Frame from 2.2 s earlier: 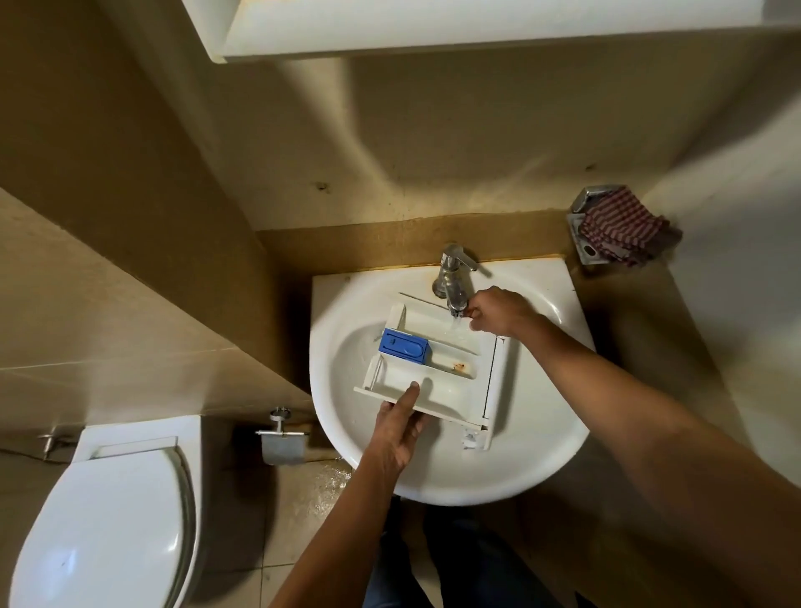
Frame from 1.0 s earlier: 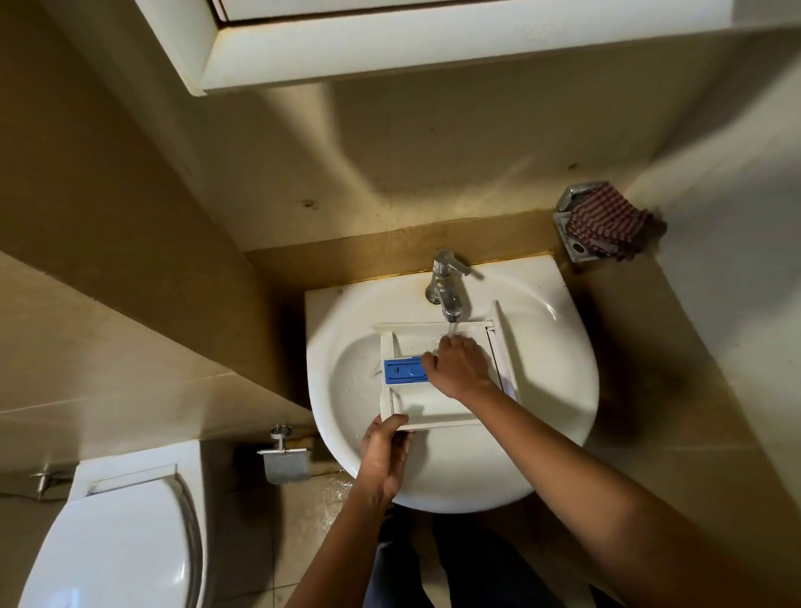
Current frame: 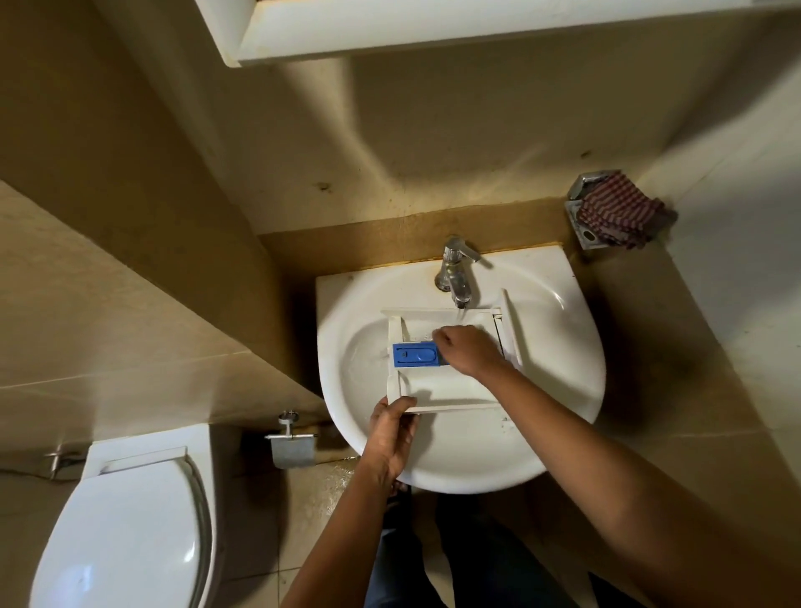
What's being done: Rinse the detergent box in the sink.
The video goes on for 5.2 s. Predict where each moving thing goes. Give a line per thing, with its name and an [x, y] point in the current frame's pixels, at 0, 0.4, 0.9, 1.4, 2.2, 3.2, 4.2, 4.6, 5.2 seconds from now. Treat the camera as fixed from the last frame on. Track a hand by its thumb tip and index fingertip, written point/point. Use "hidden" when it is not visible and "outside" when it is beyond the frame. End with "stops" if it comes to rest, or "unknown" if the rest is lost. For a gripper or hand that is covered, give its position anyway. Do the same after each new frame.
white detergent drawer with blue insert: [449, 357] [446, 360] [457, 353] [448, 361] [436, 369] [431, 361] [431, 358] [430, 358] [442, 358]
left hand: [417, 401]/[412, 391] [413, 404]/[408, 395] [420, 399]/[416, 387] [417, 408]/[408, 394] [420, 409]/[393, 412] [405, 386]/[380, 387] [402, 385]/[386, 386] [391, 387]/[385, 387] [397, 400]/[398, 391]
right hand: [441, 332]/[445, 350] [422, 344]/[424, 355] [416, 326]/[420, 343] [465, 345]/[482, 309] [458, 353]/[456, 328] [445, 369]/[461, 342] [449, 375]/[465, 357] [450, 357]/[454, 354] [497, 335]/[468, 314]

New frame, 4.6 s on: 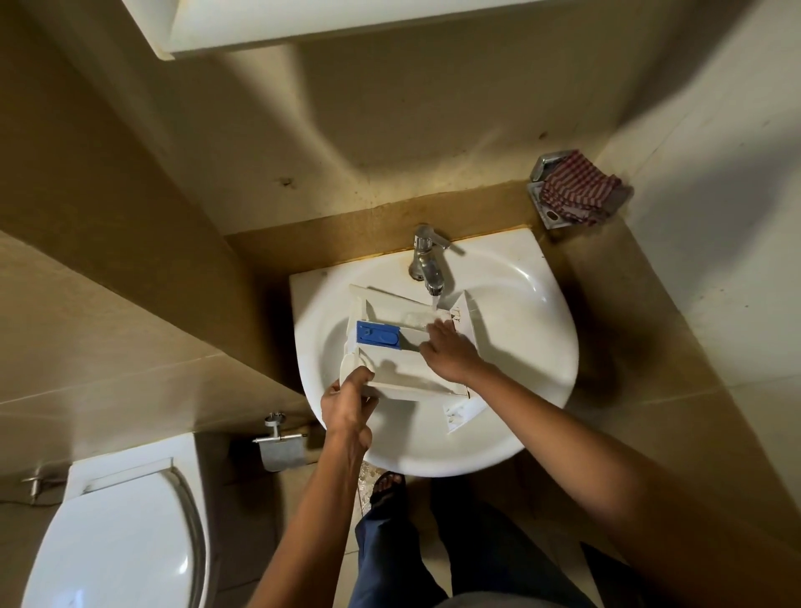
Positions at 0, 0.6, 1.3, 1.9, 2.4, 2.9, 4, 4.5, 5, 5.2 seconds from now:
white detergent drawer with blue insert: [408, 346] [421, 345] [431, 340] [431, 342] [435, 338] [426, 342] [418, 346] stops
left hand: [371, 377]/[365, 378] [379, 389]/[379, 381] [386, 384]/[387, 374] [386, 391]/[383, 386] [389, 389]/[389, 382] [381, 393]/[380, 385] [372, 389]/[374, 389] stops
right hand: [428, 343]/[432, 341] [472, 318]/[444, 300] [481, 306]/[472, 296] [441, 332]/[432, 313] [412, 325]/[408, 322] [413, 332]/[407, 331] [426, 300]/[419, 297] [426, 320]/[417, 327] [428, 297]/[422, 294] [431, 296]/[424, 292]

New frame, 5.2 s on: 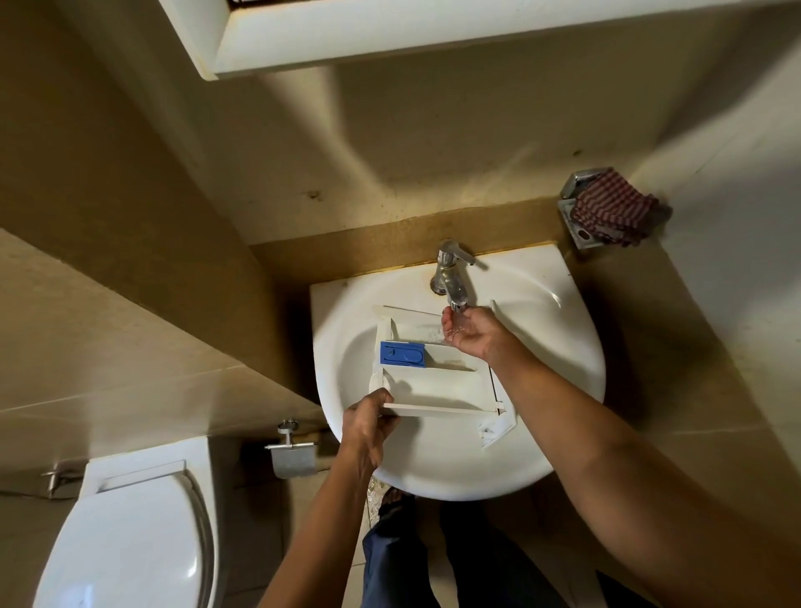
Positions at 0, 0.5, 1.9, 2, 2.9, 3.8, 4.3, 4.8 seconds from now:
white detergent drawer with blue insert: [438, 362] [440, 367] [471, 369] [468, 367] [449, 365] stops
left hand: [389, 402]/[391, 400] [394, 410]/[396, 407] [411, 394]/[424, 401] [418, 395]/[426, 398] [418, 409]/[406, 408] [412, 407]/[405, 406] stops
right hand: [453, 312]/[446, 308] [476, 338]/[464, 337] [498, 328]/[496, 319] [516, 339]/[511, 332] [506, 333]/[505, 321] [456, 312]/[449, 310] [457, 341]/[449, 345] [456, 315]/[447, 314]

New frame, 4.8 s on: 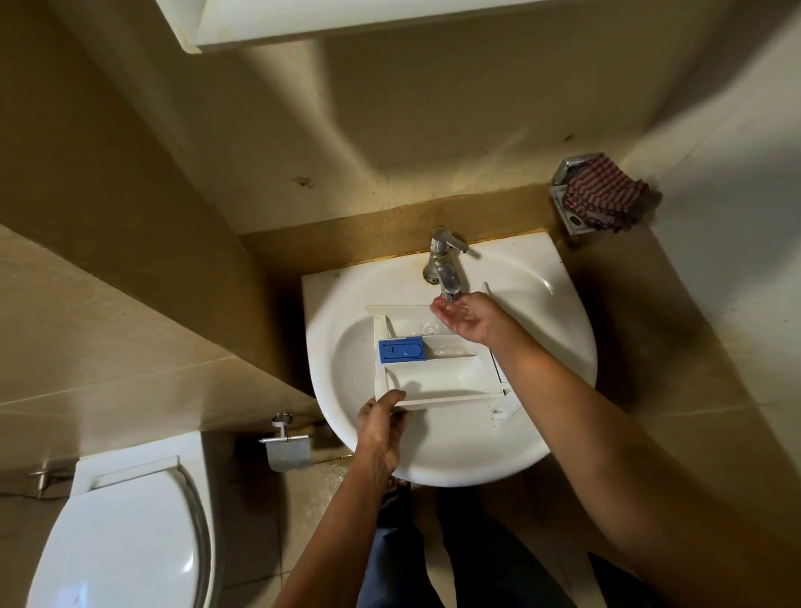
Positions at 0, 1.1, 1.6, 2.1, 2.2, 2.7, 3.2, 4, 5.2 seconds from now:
white detergent drawer with blue insert: [438, 352] [455, 365] [473, 357] [463, 357] [457, 356] [437, 354] [424, 362] [428, 365] [418, 365]
left hand: [404, 396]/[400, 393] [415, 416]/[421, 409] [420, 386]/[427, 390] [414, 383]/[414, 382] [416, 383]/[415, 381] [398, 375]/[398, 384] [409, 385]/[385, 390] [407, 369]/[384, 375] [418, 356]/[376, 363]
right hand: [449, 303]/[441, 302] [485, 349]/[486, 353] [470, 319]/[545, 316] [488, 332]/[498, 339] [494, 336]/[495, 343] [497, 346]/[484, 341] [485, 365]/[469, 361] [481, 376]/[459, 364] [444, 364]/[430, 320]

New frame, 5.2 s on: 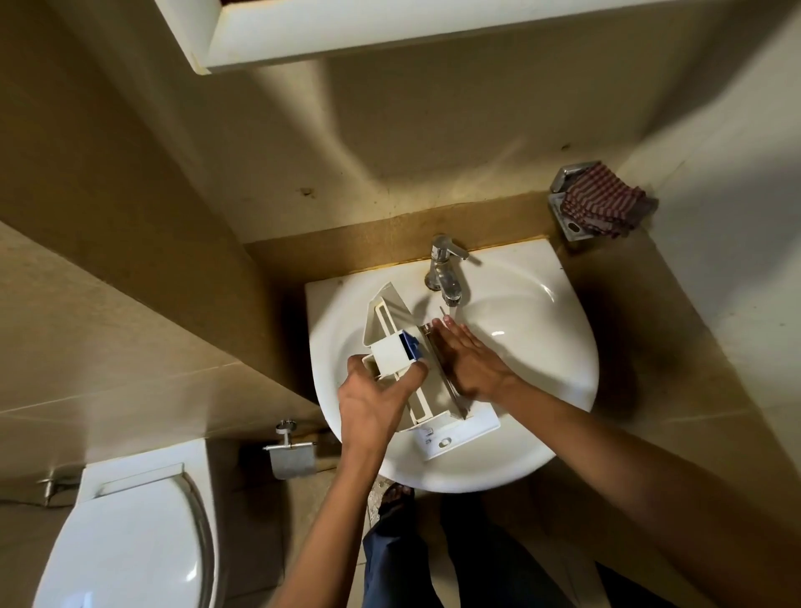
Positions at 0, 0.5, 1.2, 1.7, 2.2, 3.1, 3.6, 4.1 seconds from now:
white detergent drawer with blue insert: [419, 370] [420, 366] [432, 368] [437, 365] [456, 369] [453, 363] [440, 362] [433, 363]
left hand: [419, 361]/[378, 368] [424, 365]/[382, 372] [442, 372]/[400, 389] [461, 374]/[425, 392] [448, 371]/[459, 378] [448, 369]/[450, 374] [442, 370]/[443, 378] [436, 373]/[427, 375]
right hand: [445, 370]/[431, 326] [441, 346]/[424, 305] [435, 333]/[421, 300] [463, 325]/[448, 308] [466, 334]/[433, 326] [447, 325]/[411, 326] [478, 324]/[432, 325] [499, 341]/[459, 320]

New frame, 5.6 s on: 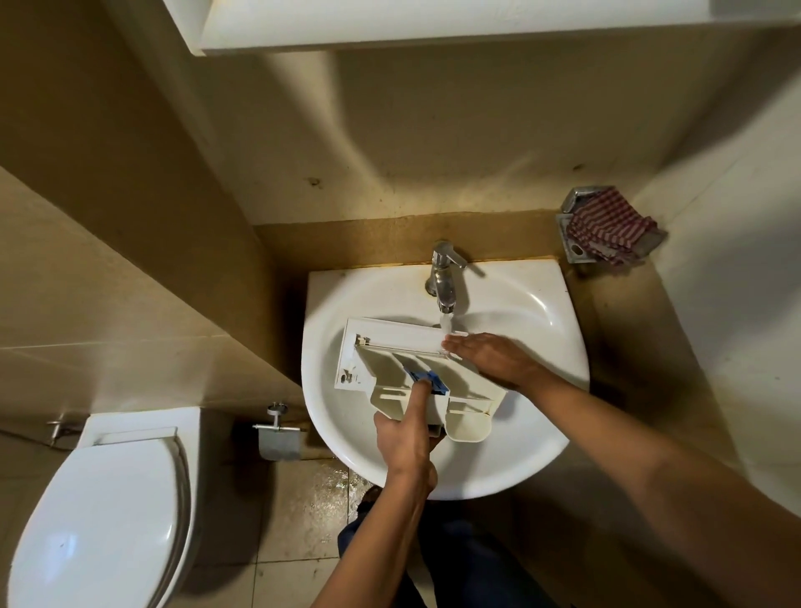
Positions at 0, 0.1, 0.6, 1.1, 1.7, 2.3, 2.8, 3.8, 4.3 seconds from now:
white detergent drawer with blue insert: [423, 375] [423, 375] [448, 395] [426, 387] [396, 377] [397, 377] [394, 367] [436, 346] [403, 357]
left hand: [427, 385]/[410, 391] [427, 385]/[407, 391] [449, 399]/[441, 405] [408, 396]/[411, 410] [356, 367]/[362, 383] [358, 384]/[369, 396] [356, 378]/[375, 383] [335, 381]/[324, 283] [376, 410]/[364, 287]
right hand: [466, 356]/[441, 342] [454, 367]/[431, 349] [435, 330]/[388, 322] [448, 341]/[454, 352] [462, 343]/[463, 340] [447, 348]/[457, 336] [442, 355]/[450, 318] [449, 378]/[411, 293] [405, 372]/[359, 309]

